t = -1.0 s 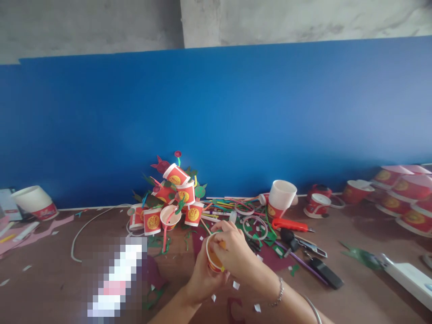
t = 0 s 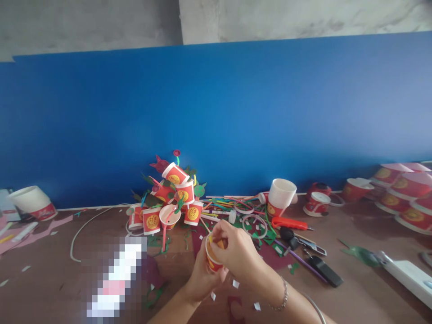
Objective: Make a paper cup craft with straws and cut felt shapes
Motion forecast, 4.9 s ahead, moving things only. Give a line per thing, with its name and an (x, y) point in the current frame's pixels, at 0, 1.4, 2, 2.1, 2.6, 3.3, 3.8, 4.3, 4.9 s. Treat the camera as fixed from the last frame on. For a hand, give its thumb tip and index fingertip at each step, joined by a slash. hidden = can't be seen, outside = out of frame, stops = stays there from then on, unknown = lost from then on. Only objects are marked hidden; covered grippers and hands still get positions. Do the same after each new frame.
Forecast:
right hand: (216, 245)/(212, 241) (219, 245)/(215, 255) (218, 242)/(214, 252) (219, 244)/(215, 253) (218, 247)/(214, 253) (218, 245)/(211, 250) (219, 246)/(216, 256) (219, 243)/(212, 247) (218, 243)/(215, 253)

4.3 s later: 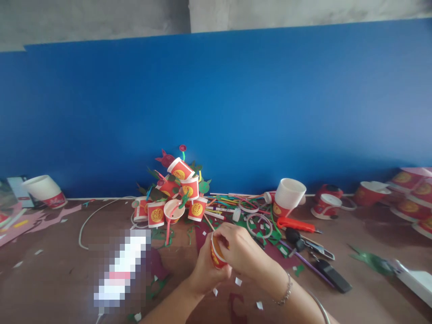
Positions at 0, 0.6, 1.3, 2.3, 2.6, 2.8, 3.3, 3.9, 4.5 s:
red paper cup with yellow emblem: (217, 252) (218, 251) (218, 248) (217, 244) (217, 241) (219, 231) (225, 223) (240, 214) (235, 218)
yellow bendy straw: hidden hidden hidden hidden hidden hidden (234, 212) (248, 203) (250, 209)
left hand: (229, 268)/(225, 244) (229, 269)/(225, 247) (228, 260)/(224, 237) (216, 249)/(218, 230) (220, 250)/(217, 227) (212, 242)/(208, 229) (214, 232)/(216, 233) (226, 220)/(234, 221) (221, 222)/(225, 229)
right hand: (223, 241)/(215, 243) (222, 240)/(218, 250) (221, 241)/(216, 249) (218, 240)/(219, 247) (217, 237)/(217, 246) (220, 231)/(219, 241) (222, 231)/(218, 237) (235, 219)/(230, 225) (236, 222)/(230, 226)

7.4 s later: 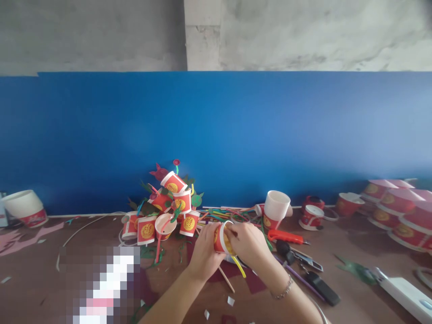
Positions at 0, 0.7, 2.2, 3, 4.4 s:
red paper cup with yellow emblem: (222, 238) (223, 243) (214, 237) (216, 234) (212, 235)
yellow bendy straw: (238, 265) (246, 271) (194, 249) (196, 247) (191, 242)
yellow bendy straw: hidden hidden (230, 219) (237, 216) (239, 213)
right hand: (229, 230)/(229, 240) (230, 231)/(228, 242) (229, 213)/(231, 223) (236, 217)/(237, 207) (230, 209)/(229, 220)

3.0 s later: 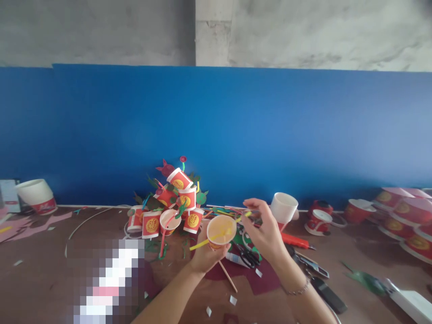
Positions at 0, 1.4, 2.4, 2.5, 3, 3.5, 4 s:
red paper cup with yellow emblem: (221, 233) (216, 233) (225, 240) (224, 238) (226, 243) (222, 232) (224, 233)
yellow bendy straw: (200, 244) (196, 239) (207, 243) (206, 239) (212, 247) (203, 233) (205, 235)
yellow bendy straw: (244, 216) (246, 213) (238, 246) (237, 244) (267, 240) (239, 226) (242, 225)
left hand: (232, 244)/(227, 224) (231, 240)/(222, 221) (233, 255)/(227, 228) (234, 254)/(228, 229) (234, 262)/(231, 235) (234, 248)/(228, 232) (233, 247)/(227, 228)
right hand: (242, 217)/(244, 207) (237, 209)/(235, 220) (243, 250)/(225, 247) (244, 249)/(229, 249) (232, 243)/(228, 254) (244, 223)/(236, 217) (242, 226)/(233, 225)

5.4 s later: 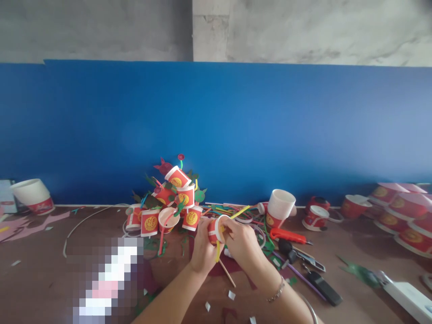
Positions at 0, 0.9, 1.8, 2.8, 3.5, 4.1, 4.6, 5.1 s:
red paper cup with yellow emblem: (217, 230) (218, 226) (229, 259) (226, 256) (227, 251) (213, 248) (221, 249) (220, 249)
yellow bendy straw: (218, 252) (202, 222) hidden (208, 247) (206, 241) (196, 231) (202, 237) (198, 237)
yellow bendy straw: (238, 213) (241, 211) (250, 246) (257, 249) (258, 255) (241, 257) (250, 257) (249, 252)
left hand: (220, 235)/(214, 220) (229, 236)/(224, 222) (227, 250)/(231, 261) (227, 225)/(230, 223) (195, 232)/(196, 231) (204, 235)/(209, 231) (208, 240)/(212, 237) (218, 252)/(217, 237)
right hand: (228, 232)/(219, 234) (230, 231)/(230, 228) (216, 266)/(218, 243) (221, 257)/(223, 238) (223, 254)/(220, 233) (216, 253)/(209, 243) (213, 256)/(210, 246) (212, 258)/(210, 250)

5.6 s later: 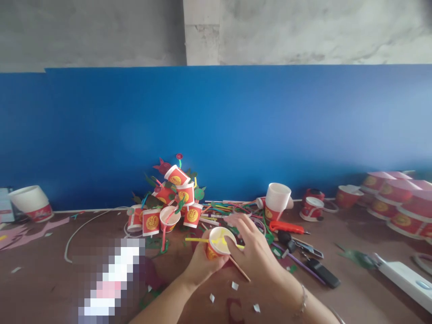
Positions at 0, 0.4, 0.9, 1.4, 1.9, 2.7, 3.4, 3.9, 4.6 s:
red paper cup with yellow emblem: (219, 244) (219, 247) (219, 253) (218, 251) (218, 246) (220, 248) (214, 243) (218, 246) (211, 244)
yellow bendy straw: (199, 240) (200, 247) (203, 253) (201, 251) (198, 246) (200, 248) (196, 257) (203, 263) (190, 246)
yellow bendy straw: (240, 247) (229, 239) (229, 249) (228, 247) (228, 237) (226, 239) (237, 223) (239, 223) (239, 229)
left hand: (229, 255)/(225, 234) (232, 255)/(228, 237) (234, 267)/(229, 244) (234, 264)/(228, 243) (232, 256)/(227, 236) (232, 258)/(227, 240) (228, 256)/(224, 232) (231, 259)/(221, 234) (224, 248)/(221, 240)
right hand: (230, 241)/(222, 232) (227, 241)/(227, 245) (229, 254)/(221, 257) (227, 251)/(220, 256) (226, 241)/(219, 234) (225, 232)/(224, 238) (226, 226)/(225, 235) (227, 227)/(228, 234) (222, 234)/(221, 239)

